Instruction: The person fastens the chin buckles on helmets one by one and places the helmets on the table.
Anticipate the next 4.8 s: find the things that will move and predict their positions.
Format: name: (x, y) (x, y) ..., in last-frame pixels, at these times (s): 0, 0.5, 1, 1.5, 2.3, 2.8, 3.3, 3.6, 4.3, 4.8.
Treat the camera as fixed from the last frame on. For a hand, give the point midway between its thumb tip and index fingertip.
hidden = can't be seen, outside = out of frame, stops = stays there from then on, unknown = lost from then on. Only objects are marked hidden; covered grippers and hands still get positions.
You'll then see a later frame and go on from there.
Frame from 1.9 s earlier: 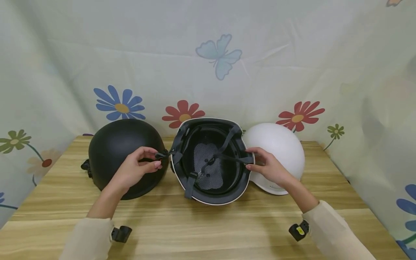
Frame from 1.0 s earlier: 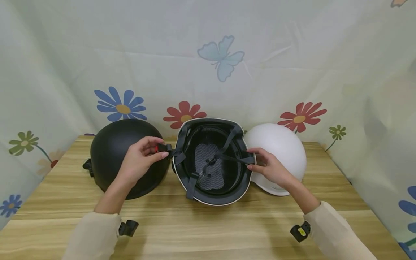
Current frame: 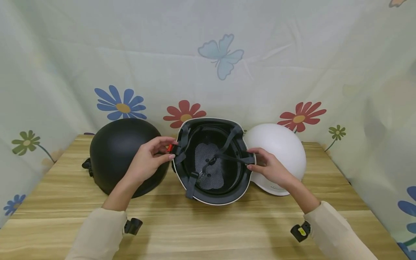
left hand: (173, 148) (174, 150) (176, 152) (176, 153) (175, 151) (176, 153) (181, 158) (183, 160) stops
right hand: (242, 159) (242, 158) (241, 158) (240, 156) (245, 148) (232, 159) (214, 174) (207, 177) (204, 181) (203, 184)

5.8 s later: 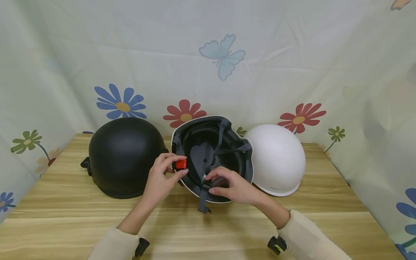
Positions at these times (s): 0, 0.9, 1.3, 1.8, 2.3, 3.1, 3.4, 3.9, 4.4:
right hand: (204, 185) (205, 181) (204, 179) (204, 179) (201, 182) (199, 182) (201, 181) (203, 179) (213, 170)

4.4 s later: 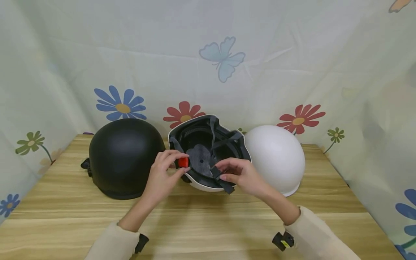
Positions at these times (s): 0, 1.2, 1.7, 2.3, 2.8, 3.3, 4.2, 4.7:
left hand: (186, 163) (199, 165) (201, 168) (203, 170) (201, 169) (201, 171) (200, 169) (198, 170)
right hand: (214, 172) (216, 162) (212, 167) (211, 167) (211, 170) (212, 175) (215, 171) (215, 170)

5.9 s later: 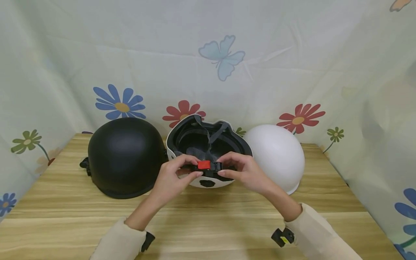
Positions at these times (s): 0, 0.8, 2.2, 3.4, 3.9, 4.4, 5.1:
left hand: (196, 169) (197, 169) (200, 166) (191, 164) (188, 164) (183, 164) (178, 163)
right hand: (214, 168) (213, 170) (210, 168) (217, 166) (226, 170) (231, 175) (231, 179)

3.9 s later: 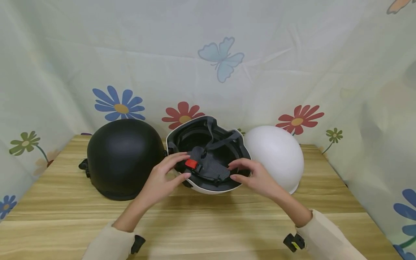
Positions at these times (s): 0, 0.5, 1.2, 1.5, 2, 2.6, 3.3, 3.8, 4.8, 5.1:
white helmet with red chin buckle: (209, 155) (209, 155) (209, 156) (208, 155) (208, 154) (207, 153) (208, 153) (208, 153) (205, 147) (209, 145)
left hand: (187, 165) (182, 165) (177, 164) (177, 165) (179, 165) (209, 181) (205, 186) (203, 185) (195, 164) (188, 158)
right hand: (225, 171) (230, 177) (230, 180) (228, 180) (226, 180) (228, 177) (230, 176) (230, 176) (237, 165) (236, 168)

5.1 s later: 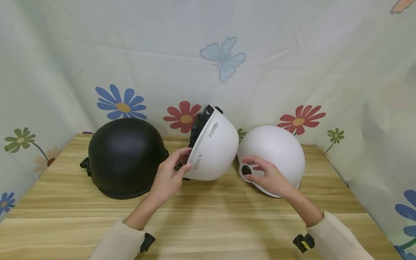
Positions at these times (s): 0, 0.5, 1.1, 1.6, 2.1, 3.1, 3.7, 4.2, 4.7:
white helmet with red chin buckle: (211, 144) (204, 143) (208, 145) (209, 144) (206, 144) (202, 155) (202, 157) stops
left hand: (189, 157) (178, 154) (180, 154) (178, 153) (175, 151) (169, 160) (166, 161) (167, 169) (168, 177)

